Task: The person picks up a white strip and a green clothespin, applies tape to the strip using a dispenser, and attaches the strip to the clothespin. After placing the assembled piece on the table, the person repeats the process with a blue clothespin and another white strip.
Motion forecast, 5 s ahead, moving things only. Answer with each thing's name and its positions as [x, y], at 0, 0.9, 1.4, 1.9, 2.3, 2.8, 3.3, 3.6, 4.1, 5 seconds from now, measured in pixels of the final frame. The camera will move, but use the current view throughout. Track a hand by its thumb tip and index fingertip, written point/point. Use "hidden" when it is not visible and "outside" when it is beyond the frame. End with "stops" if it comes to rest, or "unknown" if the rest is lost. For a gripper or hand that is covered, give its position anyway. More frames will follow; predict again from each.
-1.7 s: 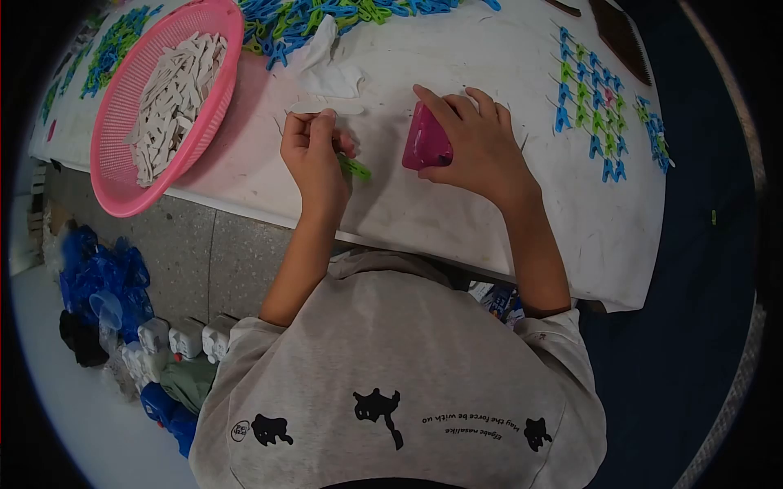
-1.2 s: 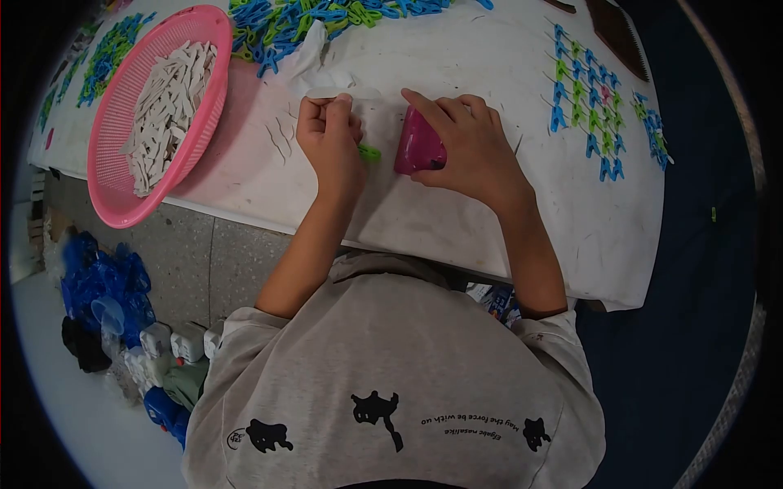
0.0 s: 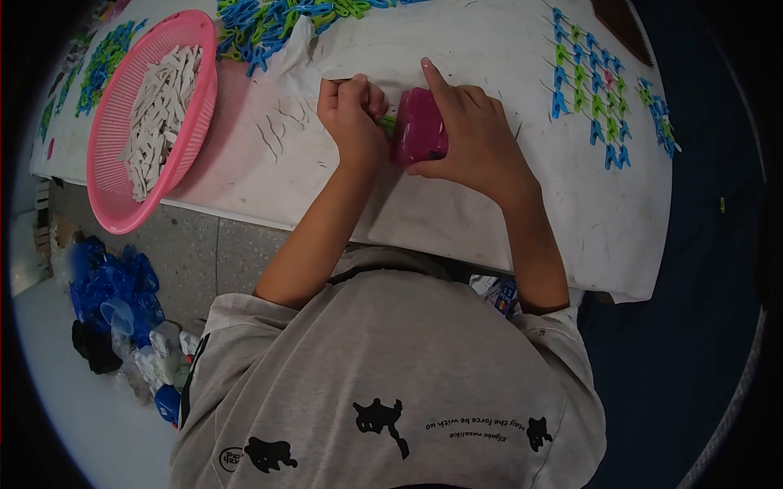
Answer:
pink roller dispenser: [421, 127] [461, 141] stops
white strip: [355, 81] [299, 71] [152, 214] [152, 232] [169, 191] [344, 97] [341, 96] [317, 111] [212, 197] [261, 185]
crumpled white tissue: [298, 59] [298, 59] [302, 79] [336, 68] [324, 68] [298, 68] stops
pile of blue and green clothespins: [284, 20] [284, 20] [284, 20] [284, 20] [284, 20] [284, 20] [284, 20] [284, 20] outside outside
left hand: [360, 76]/[355, 89] [287, 74]/[290, 84] [144, 227]/[153, 215] [145, 238]/[164, 236] [158, 194]/[175, 198] [331, 99]/[354, 90] [323, 100]/[350, 83] [312, 124]/[323, 112] [208, 204]/[215, 192] [265, 193]/[259, 175]
right hand: [416, 169]/[429, 64] [462, 147]/[480, 84] [262, 50]/[302, 44] [285, 56]/[286, 54] [249, 44]/[286, 28] [626, 147]/[609, 130] [603, 154]/[585, 142] [491, 39]/[491, 22] [398, 13]/outside outside

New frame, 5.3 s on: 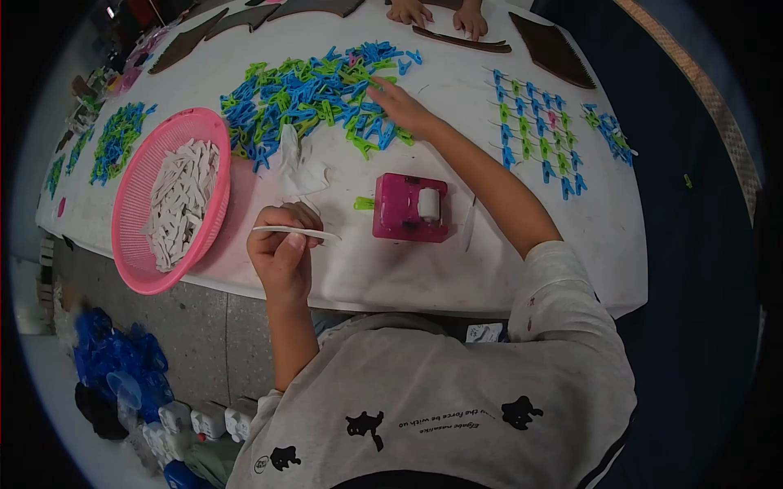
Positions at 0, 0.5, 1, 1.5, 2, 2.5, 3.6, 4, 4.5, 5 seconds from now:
white strip: [295, 231] [260, 250] [281, 240] [314, 203] [376, 203] [416, 228] [417, 228] [419, 230] [420, 244] [414, 264]
green clothespin: hidden [401, 134] [401, 134] [418, 124] [477, 159] [459, 221] [443, 230] [446, 229] [452, 241] [453, 259]
pile of blue and green clothespins: [312, 95] [306, 93] [304, 99] [306, 113] stops
left hand: [300, 235]/[295, 226] [265, 251]/[260, 246] [286, 244]/[283, 237] [306, 209]/[311, 196] [366, 207]/[369, 198] [414, 240]/[401, 237] [417, 245]/[406, 242] [419, 246]/[409, 242] [421, 257]/[414, 246] [412, 268]/[418, 252]
right hand: [368, 88]/[370, 84] [382, 45]/[403, 44] [347, 81]/[356, 76] [425, 128]/[429, 136] [506, 166]/[500, 129] [492, 223]/[482, 195] [471, 234]/[460, 199] [472, 235]/[459, 201] [483, 255]/[468, 214] [476, 272]/[475, 234]

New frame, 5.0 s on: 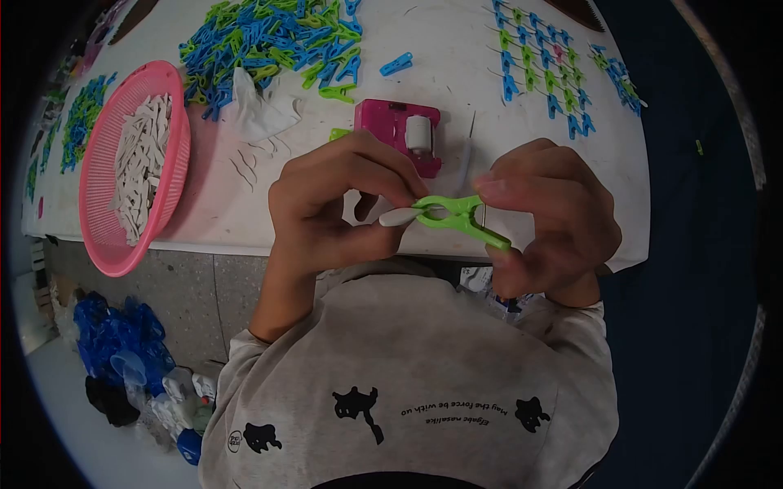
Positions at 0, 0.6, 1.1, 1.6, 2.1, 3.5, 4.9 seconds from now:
white strip: [400, 216] [401, 245] [396, 257] [386, 195] [367, 170] [419, 123] [415, 130]
green clothespin: [458, 216] [460, 246] [455, 257] [436, 201] [406, 179] [437, 129] [432, 130]
left hand: [397, 219]/[404, 199] [414, 239]/[408, 213] [417, 240]/[406, 224] [387, 202]/[383, 189] [353, 193]/[353, 176] [335, 185]/[333, 176] [331, 183]/[329, 177]
right hand: [485, 228]/[489, 179] [472, 312]/[497, 223] [469, 335]/[498, 250] [465, 229]/[456, 177] [432, 203]/[413, 143] [418, 129]/[419, 114] [424, 134]/[418, 120]

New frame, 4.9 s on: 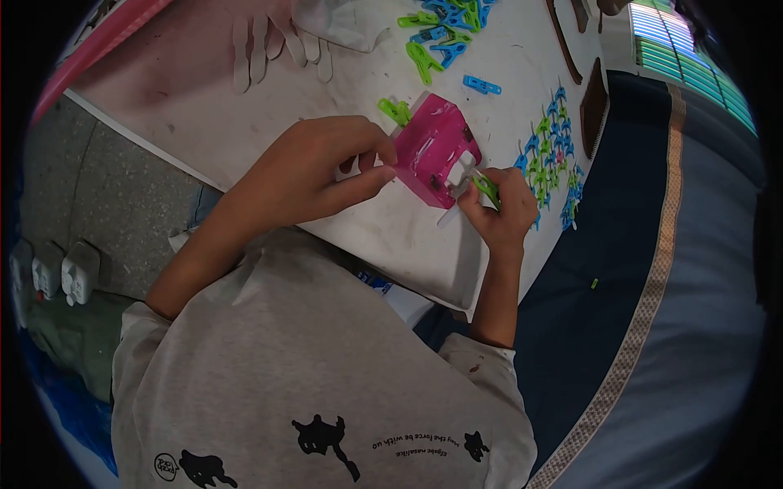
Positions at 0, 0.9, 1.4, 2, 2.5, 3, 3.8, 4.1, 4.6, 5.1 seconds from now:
white strip: [471, 172] [470, 173] [469, 173] [473, 184] [473, 187] [559, 231] [549, 264] [556, 282] [544, 279] [555, 294]
green clothespin: [486, 187] [484, 188] [482, 189] [484, 196] [483, 199] [562, 247] [533, 269] [541, 290] [536, 286] [544, 299]

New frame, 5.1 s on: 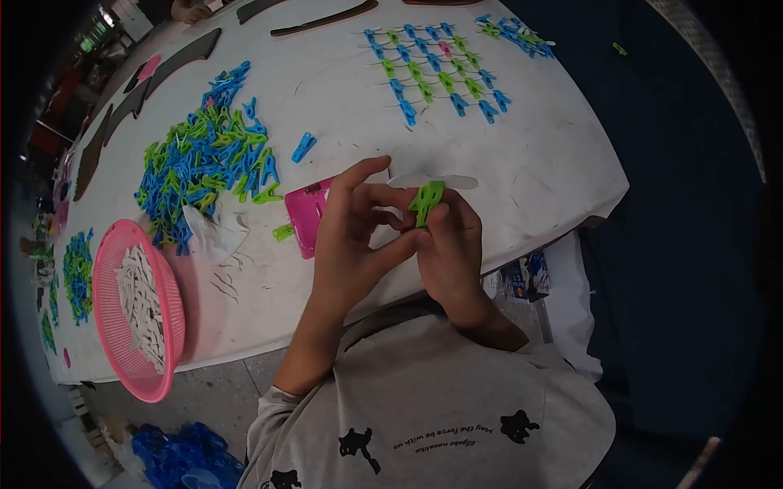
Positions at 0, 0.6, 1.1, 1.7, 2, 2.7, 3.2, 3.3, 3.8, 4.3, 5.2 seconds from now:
white strip: [433, 181] [455, 172] [462, 124] [441, 115] [436, 112] [432, 107] stops
green clothespin: [426, 202] [451, 185] [466, 136] [447, 123] [443, 119] [438, 113] stops
left hand: [426, 240]/[385, 159] [444, 239]/[400, 165] [234, 310]/[204, 301] [232, 319]/[223, 314] [232, 319]/[227, 314] [233, 321]/[229, 315] stops
right hand: [443, 207]/[411, 186] [447, 203]/[460, 190] [463, 147]/[475, 148] [447, 132]/[454, 129] [443, 127]/[450, 125] [438, 121]/[445, 118] [438, 119]/[446, 115] [438, 119]/[445, 115] [438, 129]/[453, 125] stops

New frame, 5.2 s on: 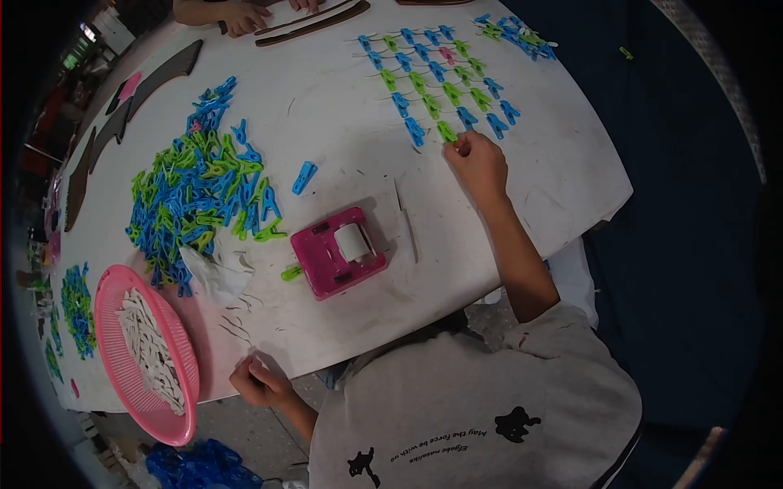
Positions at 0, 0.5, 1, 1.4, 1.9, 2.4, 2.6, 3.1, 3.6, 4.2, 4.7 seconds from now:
crumpled white tissue: [215, 276] [215, 276] [215, 276] [215, 276] [215, 276] [215, 276] [213, 276] [190, 259] [162, 239] stops
white strip: hidden hidden hidden hidden hidden hidden hidden hidden hidden [231, 297] [340, 257]
left hand: [248, 364]/[247, 358] [248, 365]/[248, 359] [248, 365]/[248, 358] [247, 364]/[248, 358] [240, 346]/[232, 341] [238, 330]/[225, 316] [237, 313]/[223, 299] [190, 275]/[180, 258] [212, 289]/[199, 271] [227, 304]/[220, 302] [329, 269]/[324, 254]
right hand: [448, 148]/[461, 150] [449, 148]/[460, 150] [448, 148]/[460, 149] [449, 148]/[460, 150] [455, 164]/[467, 158] [473, 218]/[474, 209] [475, 215]/[475, 209] [477, 216]/[475, 209] [476, 215]/[476, 208] [475, 215]/[474, 209] [363, 250]/[353, 245]

